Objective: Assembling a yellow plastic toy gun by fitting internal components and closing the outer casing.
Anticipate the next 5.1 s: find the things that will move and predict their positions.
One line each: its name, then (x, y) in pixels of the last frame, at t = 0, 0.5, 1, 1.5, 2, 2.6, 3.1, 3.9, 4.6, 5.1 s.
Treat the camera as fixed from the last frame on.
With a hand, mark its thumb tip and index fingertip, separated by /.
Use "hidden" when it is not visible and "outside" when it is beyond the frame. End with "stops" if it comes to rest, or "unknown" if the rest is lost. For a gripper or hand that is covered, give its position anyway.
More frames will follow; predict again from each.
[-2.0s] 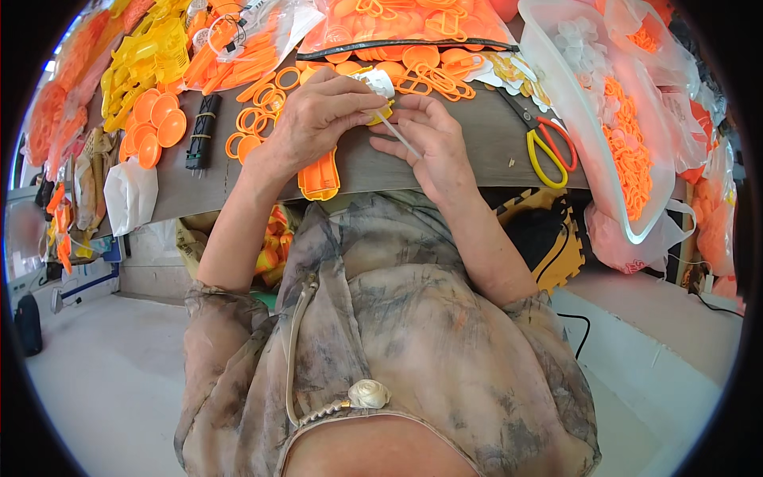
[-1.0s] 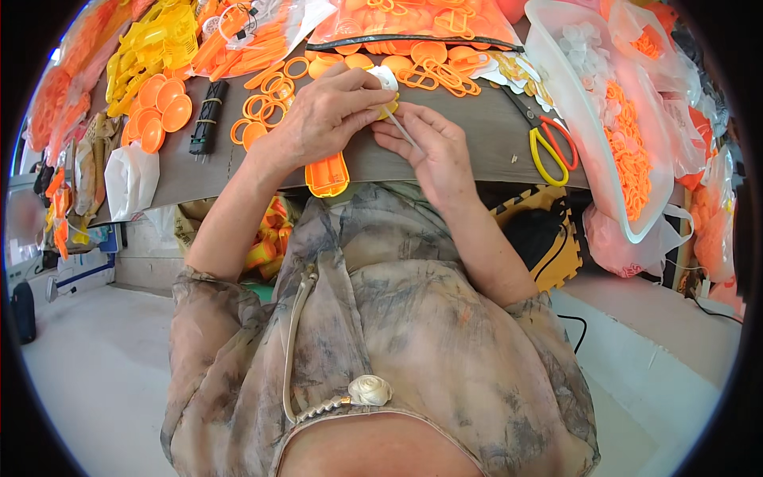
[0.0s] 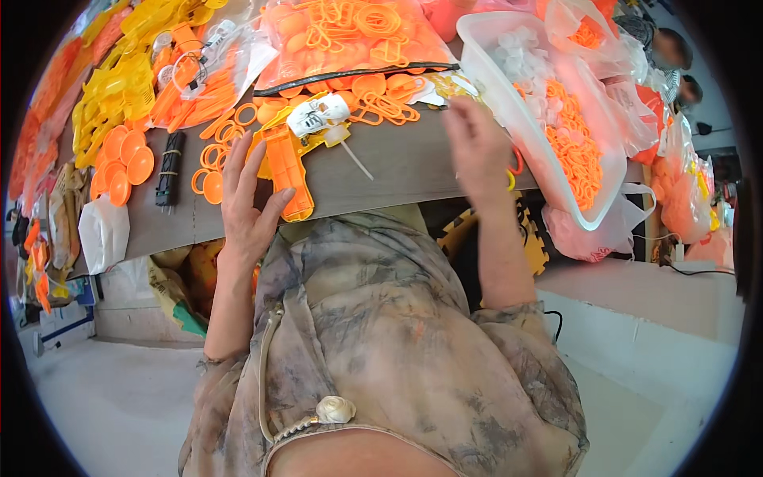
orange ring trigger: hidden hidden hidden hidden (377, 139) (324, 152) (322, 153) (320, 156) (321, 157) (312, 158)
black battery pack with rubber band: (170, 169) (170, 169) (170, 169) (170, 169) (170, 169) (170, 169) (170, 169) (174, 158) (201, 106) (239, 91)
left hand: (289, 189)/(264, 144) (300, 185)/(276, 139) (298, 186)/(274, 141) (307, 185)/(279, 138) (307, 180)/(277, 127) (319, 190)/(288, 131) (315, 184)/(310, 148) (179, 168)/(151, 153) (197, 102)/(211, 99) (259, 104)/(244, 82)
right hand: (450, 113)/(453, 103) (543, 103)/(541, 103) (523, 90)/(528, 90) (525, 86)/(530, 88) (383, 165)/(374, 153) (333, 170)/(333, 161) (334, 172)/(334, 161) (327, 194)/(320, 161) (311, 220)/(298, 182) (302, 222)/(291, 185)

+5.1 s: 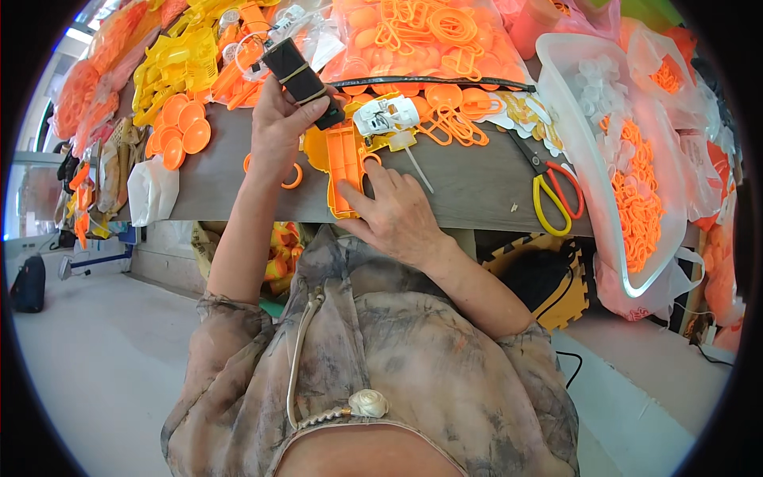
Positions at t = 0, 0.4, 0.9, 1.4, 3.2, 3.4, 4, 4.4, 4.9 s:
orange ring trigger: (371, 160) (371, 164) (365, 172) (362, 176) (370, 160) stops
black battery pack with rubber band: (302, 82) (301, 94) (284, 108) (267, 124) (214, 173) stops
left hand: (321, 99)/(309, 73) (322, 116)/(303, 84) (310, 123)/(279, 90) (290, 133)/(259, 105) unknown
right hand: (349, 222)/(344, 184) (346, 225)/(345, 187) (350, 225)/(342, 193) (346, 226)/(341, 196) (382, 190)/(383, 171) (381, 192)/(381, 174) (390, 190)/(388, 172) (390, 196)/(391, 177) (396, 197)/(395, 180)

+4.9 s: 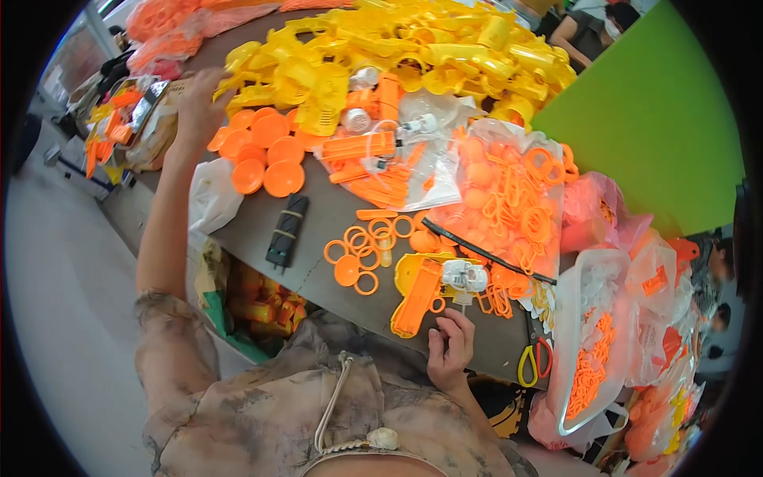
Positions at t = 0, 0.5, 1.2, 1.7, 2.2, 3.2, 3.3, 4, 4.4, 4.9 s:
yellow vented gun casing half: (244, 62) (238, 66) (222, 67) (216, 75) (215, 86) (430, 305) (433, 283) (439, 270) stops
yellow gun casing half: (254, 95) (254, 95) (246, 81) (229, 116) (231, 127) stops
left hand: (235, 90)/(232, 73) (228, 103)/(231, 100) (193, 73)/(193, 62) (197, 62)/(198, 55) (205, 61)/(211, 58) (407, 339)/(421, 285) (415, 313)/(416, 263) (425, 288)/(429, 249) (423, 288)/(428, 249) (422, 288)/(436, 252)
right hand: (434, 330)/(441, 320) (435, 329)/(442, 320) (430, 326)/(437, 318) (432, 325)/(438, 317) (430, 324)/(438, 316) (462, 325)/(454, 316) (473, 312)/(467, 301) (477, 299)/(476, 286) stops

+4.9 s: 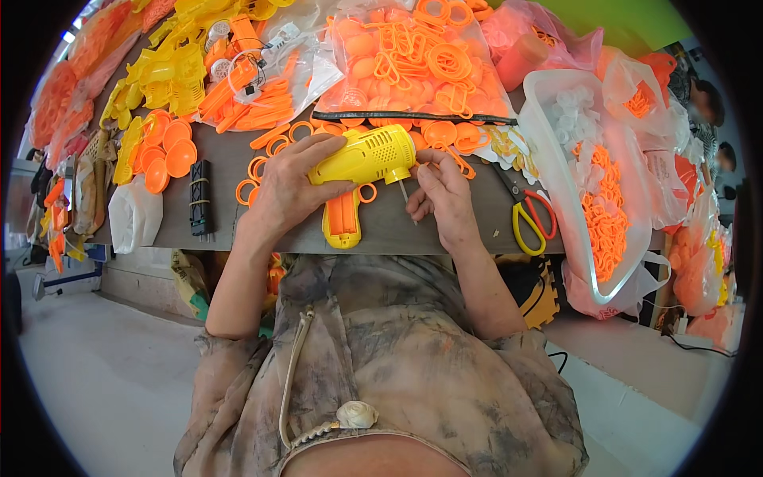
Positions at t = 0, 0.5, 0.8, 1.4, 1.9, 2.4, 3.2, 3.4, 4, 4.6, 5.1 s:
yellow toy gun body with orange battery compartment: (343, 203) (343, 205) (342, 203) (337, 212) (339, 221) (347, 230) (320, 287) (313, 283) (343, 291) (340, 291) (311, 289)
white bubble motor unit with clear tube: hidden hidden hidden hidden hidden (414, 219) (353, 292) (366, 282) (441, 260) hidden hidden
orange ring trigger: (367, 192) (367, 194) (368, 195) (364, 202) (364, 214) hidden hidden hidden hidden hidden hidden
yellow vented gun casing half: (364, 157) (365, 157) (367, 157) (363, 164) (354, 172) (355, 259) (319, 316) (312, 308) (358, 239) (368, 235) (333, 237)
left hand: (347, 186)/(342, 141) (349, 187)/(345, 141) (347, 185)/(346, 138) (348, 195)/(343, 145) (341, 204)/(326, 143) (338, 293)/(325, 214) (331, 320)/(309, 250) (323, 310)/(303, 246) (333, 270)/(334, 200) (351, 286)/(319, 182) (185, 213)/(277, 171)
right hand: (421, 168)/(416, 159) (414, 167)/(412, 157) (412, 169)/(412, 157) (399, 169)/(403, 152) (390, 188)/(407, 147) (401, 268)/(417, 174) (376, 306)/(364, 242) (378, 314)/(363, 231) (365, 294)/(398, 212) (369, 293)/(433, 204) (332, 297)/(407, 234)

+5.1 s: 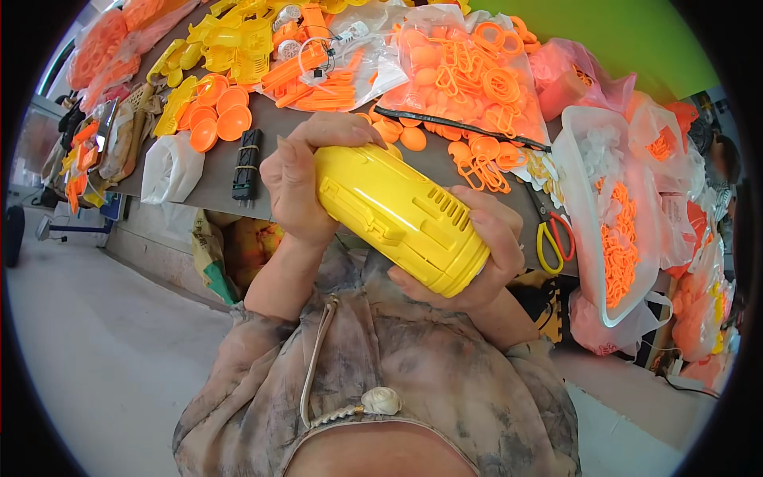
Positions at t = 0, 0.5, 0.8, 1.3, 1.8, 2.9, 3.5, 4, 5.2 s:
yellow toy gun body with orange battery compartment: (391, 238) (410, 242) (407, 280) (396, 302) (387, 301) (376, 304) (396, 295) (400, 280) (320, 214)
white bubble motor unit with clear tube: hidden (492, 254) (481, 273) (460, 267) (438, 263) (436, 267) (459, 257) (456, 260) hidden
yellow vented gun casing half: (405, 205) (424, 212) (409, 246) (392, 282) (385, 283) (368, 283) (392, 266) (400, 257) (288, 189)
left hand: (269, 152)/(358, 141) (402, 290)/(409, 150) (396, 327)/(435, 181) (406, 275)/(422, 223) (387, 263)/(420, 221) (392, 276)/(411, 253) (372, 311)/(410, 198) (382, 290)/(395, 215) (285, 220)/(301, 149)
right hand: (382, 269)/(474, 209) (403, 271)/(479, 202) (408, 304)/(454, 225) (418, 316)/(421, 240) (410, 316)/(396, 237) (407, 321)/(393, 236) (416, 315)/(417, 232) (407, 296)/(418, 226) (389, 220)/(383, 186)

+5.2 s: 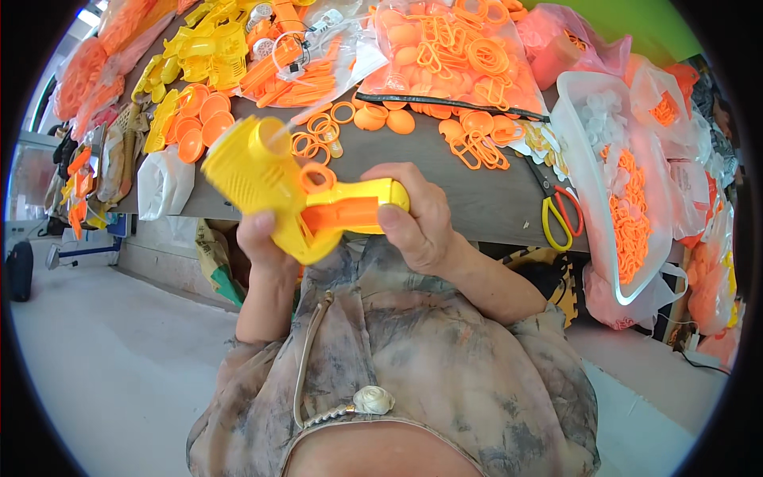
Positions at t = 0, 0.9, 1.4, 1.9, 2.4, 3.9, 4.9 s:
yellow toy gun body with orange battery compartment: (304, 212) (303, 235) (290, 194) (297, 190) (300, 192) (331, 236) (338, 256)
white bubble motor unit with clear tube: hidden hidden hidden hidden hidden (268, 164) (305, 212)
orange ring trigger: (317, 179) (313, 207) (290, 163) (297, 161) (304, 159) (345, 205) hidden
yellow vented gun casing half: (268, 191) (269, 217) (261, 189) (271, 186) (274, 188) (302, 217) (323, 249)
orange dome cap: (401, 122) (401, 122) (397, 122) (399, 158) (388, 188) (415, 230) (404, 270)
left hand: (267, 223)/(281, 147) (240, 224)/(265, 156) (235, 175)/(243, 147) (244, 170)/(252, 140) (250, 171)/(257, 141) (271, 205)/(311, 156) (325, 258)/(326, 195)
right hand: (374, 212)/(367, 176) (370, 225)/(362, 205) (393, 135)/(406, 114) (398, 171)/(414, 146) (394, 192)/(390, 171) (417, 248)/(406, 207) (352, 237)/(349, 210)

